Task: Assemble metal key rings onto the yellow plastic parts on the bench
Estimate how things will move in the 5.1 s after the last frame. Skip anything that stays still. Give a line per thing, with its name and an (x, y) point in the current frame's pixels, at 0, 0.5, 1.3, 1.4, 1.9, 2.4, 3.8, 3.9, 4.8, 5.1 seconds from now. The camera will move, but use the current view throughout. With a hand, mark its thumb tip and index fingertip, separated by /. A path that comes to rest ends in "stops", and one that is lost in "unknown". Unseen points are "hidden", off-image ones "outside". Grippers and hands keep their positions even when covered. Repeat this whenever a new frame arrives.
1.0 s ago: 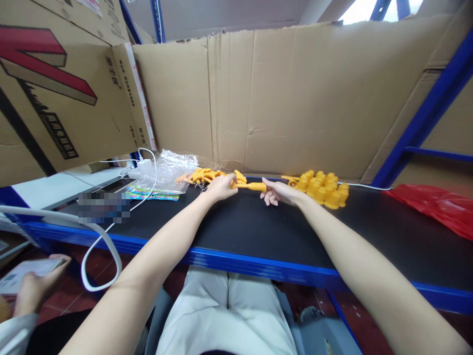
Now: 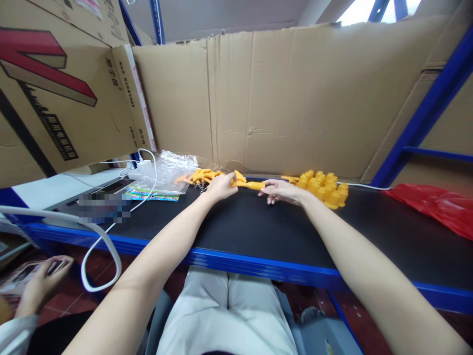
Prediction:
yellow plastic T-handle with metal spiral: (240, 184) (240, 185) (240, 184) (240, 184) (269, 162) (279, 175) (276, 176) (275, 176) (280, 177) (280, 177)
yellow plastic bell-shaped sleeve: (256, 185) (255, 186) (255, 185) (255, 185) (289, 166) hidden (278, 182) (278, 183) (285, 184) (285, 184)
yellow plastic bell-shaped sleeve: hidden hidden hidden hidden hidden hidden hidden hidden (302, 187) (293, 194)
left hand: (235, 187)/(236, 181) (235, 188)/(236, 182) (235, 188)/(236, 182) (235, 188)/(236, 181) (237, 184)/(238, 167) (236, 186)/(239, 180) (233, 191)/(236, 184) (232, 191)/(235, 182) (232, 184)/(236, 178) (228, 181)/(233, 181)
right hand: (261, 189)/(260, 188) (260, 185)/(259, 189) (260, 188)/(259, 188) (260, 188)/(260, 189) (281, 170)/(285, 165) (285, 182)/(281, 182) (275, 185)/(278, 179) (276, 185)/(280, 181) (305, 183)/(300, 182) (293, 193)/(291, 190)

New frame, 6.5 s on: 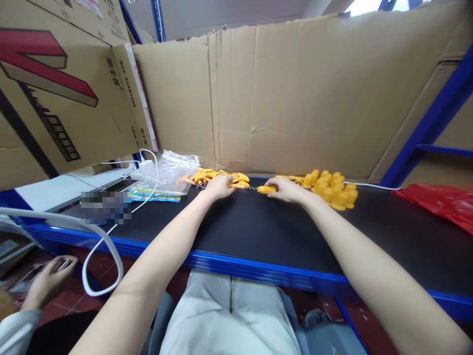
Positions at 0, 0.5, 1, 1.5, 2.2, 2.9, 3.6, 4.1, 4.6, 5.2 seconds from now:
yellow plastic T-handle with metal spiral: (238, 184) (241, 186) (242, 186) (243, 185) (242, 185) (243, 184) (276, 173) (278, 176) stops
yellow plastic bell-shaped sleeve: (266, 189) (261, 189) (259, 188) (259, 187) (258, 186) (258, 186) (285, 179) (277, 184) (275, 184) hidden
yellow plastic bell-shaped sleeve: hidden hidden hidden hidden hidden hidden hidden hidden (319, 196) (270, 193)
left hand: (236, 187)/(233, 185) (239, 189)/(236, 185) (237, 190)/(237, 185) (237, 189)/(237, 184) (237, 188)/(237, 182) (238, 188)/(238, 182) (241, 190)/(242, 175) (240, 190)/(242, 184) stops
right hand: (269, 196)/(265, 190) (263, 194)/(258, 188) (263, 193)/(261, 186) (263, 182)/(265, 186) (263, 186)/(263, 185) (263, 190)/(263, 186) (288, 182)/(281, 176) (279, 190)/(272, 182) (311, 186)/(310, 182) (268, 201)/(269, 193)

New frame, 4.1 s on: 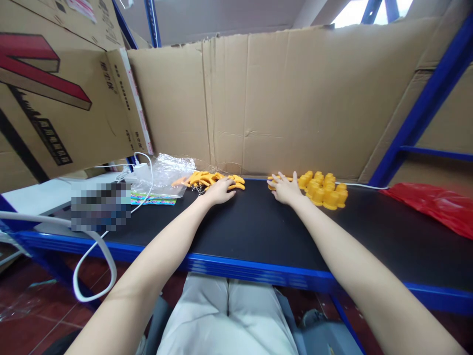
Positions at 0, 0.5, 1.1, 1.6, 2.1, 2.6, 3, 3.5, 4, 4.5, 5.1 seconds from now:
yellow plastic T-handle with metal spiral: hidden hidden (224, 181) (223, 168) (228, 178) (229, 179) (239, 184) stops
yellow plastic bell-shaped sleeve: hidden (312, 196) (264, 194) (261, 191) (257, 192) (256, 192) (256, 189) stops
left hand: (235, 191)/(237, 186) (233, 196)/(236, 189) (233, 191)/(236, 186) (231, 176)/(221, 166) (236, 181)/(228, 172) (236, 178)/(226, 172) (236, 179)/(238, 180) (234, 193)/(235, 189) (234, 192)/(233, 188) (240, 193)/(234, 188) (241, 192)/(234, 189)
right hand: (274, 191)/(267, 184) (304, 186)/(303, 183) (262, 202)/(264, 194) (260, 198)/(262, 191) (255, 198)/(255, 194) (252, 198)/(252, 194) (255, 194)/(253, 190) (256, 192)/(250, 185) (260, 193)/(257, 183) stops

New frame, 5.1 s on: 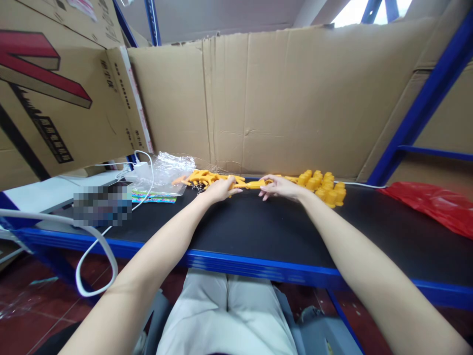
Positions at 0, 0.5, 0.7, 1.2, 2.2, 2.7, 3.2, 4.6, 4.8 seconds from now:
yellow plastic T-handle with metal spiral: (239, 184) (239, 184) (239, 184) (239, 184) (239, 184) (238, 184) (238, 183) (252, 173) (261, 165)
yellow plastic bell-shaped sleeve: (256, 184) (256, 186) (255, 186) (254, 185) (254, 185) (255, 184) (255, 184) (273, 173) (277, 171)
left hand: (241, 191)/(234, 187) (241, 190)/(234, 187) (242, 190)/(234, 187) (241, 189)/(234, 186) (241, 189)/(233, 187) (243, 190)/(234, 186) (243, 189)/(234, 185) (241, 182)/(239, 167) (233, 185)/(234, 180)
right hand: (259, 188)/(259, 184) (259, 185)/(260, 190) (258, 184)/(261, 188) (258, 186)/(258, 186) (258, 184)/(259, 186) (259, 180)/(257, 184) (258, 179)/(259, 187) (276, 168)/(276, 173) (271, 174)/(277, 169)

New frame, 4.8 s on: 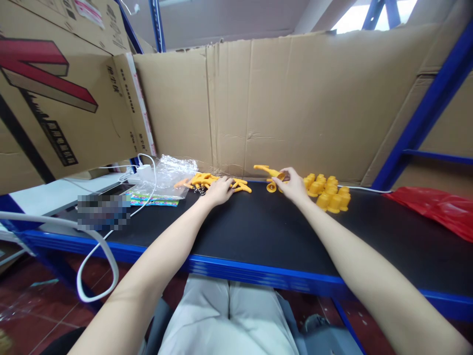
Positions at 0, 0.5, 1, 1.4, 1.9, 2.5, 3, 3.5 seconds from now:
yellow plastic T-handle with metal spiral: (263, 169) (261, 181) stops
yellow plastic bell-shaped sleeve: (280, 176) (267, 184) stops
left hand: (235, 189)/(236, 184) (236, 197)/(237, 195) (235, 196)/(237, 195) (233, 193)/(236, 193) (236, 194)/(233, 194) (239, 182)/(235, 183) (244, 181)/(242, 184) (242, 175)/(242, 184)
right hand: (273, 178)/(279, 173) (266, 188)/(268, 184) (264, 189)/(269, 185) (264, 189)/(268, 185) (267, 189)/(270, 185) (269, 187)/(274, 181) (307, 180)/(307, 174) (310, 186)/(308, 183)

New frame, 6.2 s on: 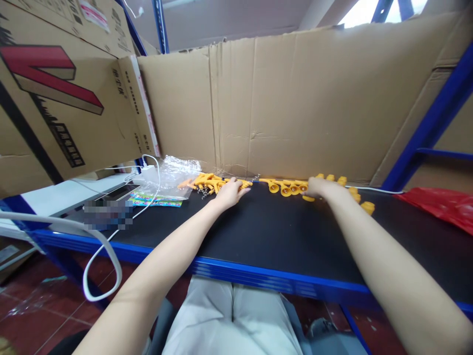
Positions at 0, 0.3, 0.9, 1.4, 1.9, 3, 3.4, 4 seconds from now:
yellow plastic bell-shaped sleeve: (309, 195) (297, 199) (266, 190) (268, 190) (270, 191) (261, 191) stops
left hand: (249, 190)/(243, 192) (247, 193)/(242, 191) (243, 190)/(237, 190) (240, 190)/(236, 187) (239, 193)/(236, 188) (244, 195)/(240, 191) stops
right hand: (297, 190)/(308, 185) (292, 194)/(297, 192) (259, 191)/(264, 188) (263, 188)/(270, 190) (270, 197)/(268, 190) (263, 195)/(259, 190) (263, 194)/(261, 185) (263, 194)/(264, 187)

